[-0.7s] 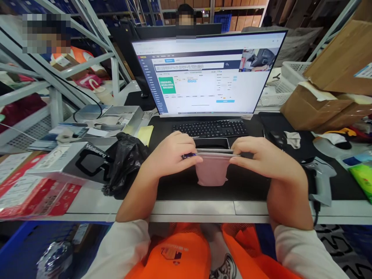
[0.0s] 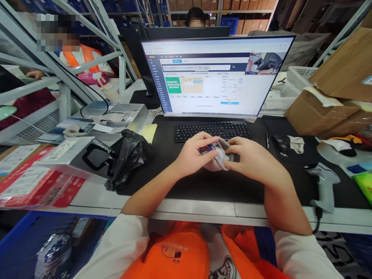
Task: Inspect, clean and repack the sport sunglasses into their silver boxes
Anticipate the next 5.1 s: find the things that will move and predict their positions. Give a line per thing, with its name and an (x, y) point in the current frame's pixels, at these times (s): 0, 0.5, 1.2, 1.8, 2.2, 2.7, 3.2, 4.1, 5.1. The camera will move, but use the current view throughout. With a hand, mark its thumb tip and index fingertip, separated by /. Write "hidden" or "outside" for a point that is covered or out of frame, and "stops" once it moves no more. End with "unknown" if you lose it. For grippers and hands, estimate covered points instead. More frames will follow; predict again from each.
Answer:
grey fabric pouch: (219, 156) (221, 153) (221, 146) (231, 153) stops
black sport sunglasses: hidden hidden (279, 121) (256, 128) (228, 135) (228, 134) (226, 134) (258, 112) (225, 133)
white protective wrapping sleeve: hidden hidden (276, 122) (254, 130) (226, 136) (227, 135) (224, 135) (214, 137) (209, 142)
white protective paper strip: hidden hidden hidden hidden hidden hidden hidden (255, 117) (223, 145)
left hand: (218, 152)/(223, 139) (219, 154)/(222, 132) (198, 141)/(203, 139) (224, 150)/(224, 149) (225, 153)/(222, 139) (217, 157)/(217, 135) (214, 147)/(214, 131) (199, 148)/(201, 149) (217, 150)/(218, 143)
right hand: (224, 161)/(225, 158) (229, 144)/(227, 152) (273, 106)/(266, 119) (283, 107)/(274, 112) (247, 118)/(243, 120) (242, 133)/(239, 131) (239, 130)/(234, 129) (282, 108)/(277, 111) (237, 128)/(232, 129)

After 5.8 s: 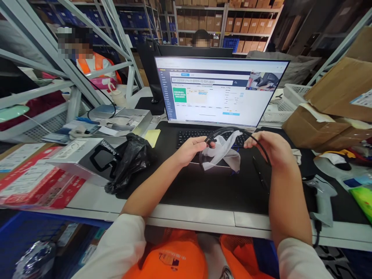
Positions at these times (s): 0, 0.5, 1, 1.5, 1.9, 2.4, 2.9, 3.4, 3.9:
black sport sunglasses: (228, 141) (223, 131) (176, 107) (183, 128) (188, 144) (191, 143) (207, 149) (222, 145) (218, 147)
white protective paper strip: (226, 148) (244, 140) (272, 138) (198, 157) (203, 156) (203, 154) hidden hidden hidden
left hand: (208, 143)/(213, 146) (205, 141)/(210, 136) (160, 115)/(169, 114) (169, 110)/(180, 126) (188, 122)/(193, 143) (190, 122)/(195, 141) (204, 133)/(206, 153) (213, 162)/(213, 130) (205, 157)/(205, 134)
right hand: (257, 134)/(250, 145) (242, 137)/(244, 141) (260, 132)/(262, 130) (202, 162)/(198, 162) (197, 161)/(203, 162) (205, 162)/(206, 158) (229, 139)/(224, 134) (252, 133)/(243, 132) (228, 154)/(228, 133)

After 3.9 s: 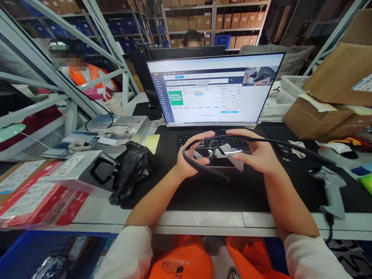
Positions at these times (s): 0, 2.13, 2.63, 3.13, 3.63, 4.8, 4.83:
black sport sunglasses: (220, 150) (215, 140) (213, 146) (224, 150) (225, 151) (224, 158) (224, 158)
light grey cleaning cloth: hidden (222, 145) (221, 141) (232, 150) (236, 158) (236, 170) (237, 170)
left hand: (208, 161)/(205, 137) (206, 145)/(200, 133) (208, 149)/(202, 133) (219, 156)/(223, 144) (219, 159)/(224, 145) (223, 165)/(224, 152) (222, 164)/(223, 152)
right hand: (231, 156)/(229, 133) (229, 138)/(224, 142) (234, 135)/(237, 132) (242, 148)/(239, 154) (248, 150)/(245, 157) (222, 163)/(228, 171) (223, 165)/(230, 171)

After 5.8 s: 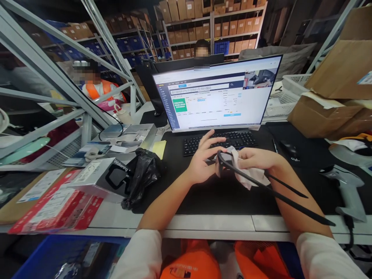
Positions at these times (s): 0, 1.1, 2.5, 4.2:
black sport sunglasses: (229, 163) (221, 160) (217, 152) (219, 159)
light grey cleaning cloth: (247, 170) (225, 152) hidden (233, 158)
left hand: (226, 166)/(226, 152) (218, 162)/(213, 159) (209, 152)/(207, 139) (225, 164)/(217, 151)
right hand: (234, 166)/(241, 171) (215, 155)/(218, 155) unknown

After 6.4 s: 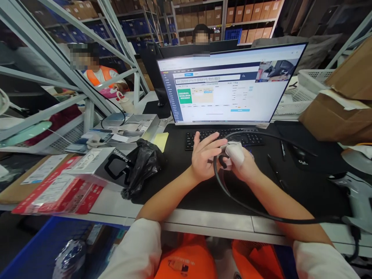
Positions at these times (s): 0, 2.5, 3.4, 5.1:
black sport sunglasses: (227, 159) (235, 153) (236, 162) (228, 152)
light grey cleaning cloth: (235, 153) (246, 161) (242, 178) hidden
left hand: (227, 159)/(221, 154) (234, 162)/(234, 152) (235, 176)/(240, 160) (210, 147)/(224, 140)
right hand: (225, 148)/(219, 149) (238, 160)/(239, 162) (231, 178)/(227, 174) unknown

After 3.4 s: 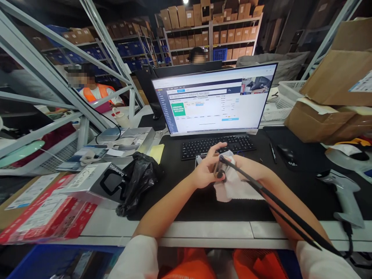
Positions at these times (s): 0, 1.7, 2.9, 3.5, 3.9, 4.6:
black sport sunglasses: (228, 168) (220, 159) (222, 161) (226, 163) (224, 158) (217, 153)
light grey cleaning cloth: (235, 183) hidden (239, 159) (237, 161) (244, 155) (223, 161)
left hand: (227, 181)/(232, 165) (204, 156)/(215, 148) (217, 163)/(220, 154) (221, 165)/(224, 156) (212, 158)/(213, 148) (213, 154)/(212, 146)

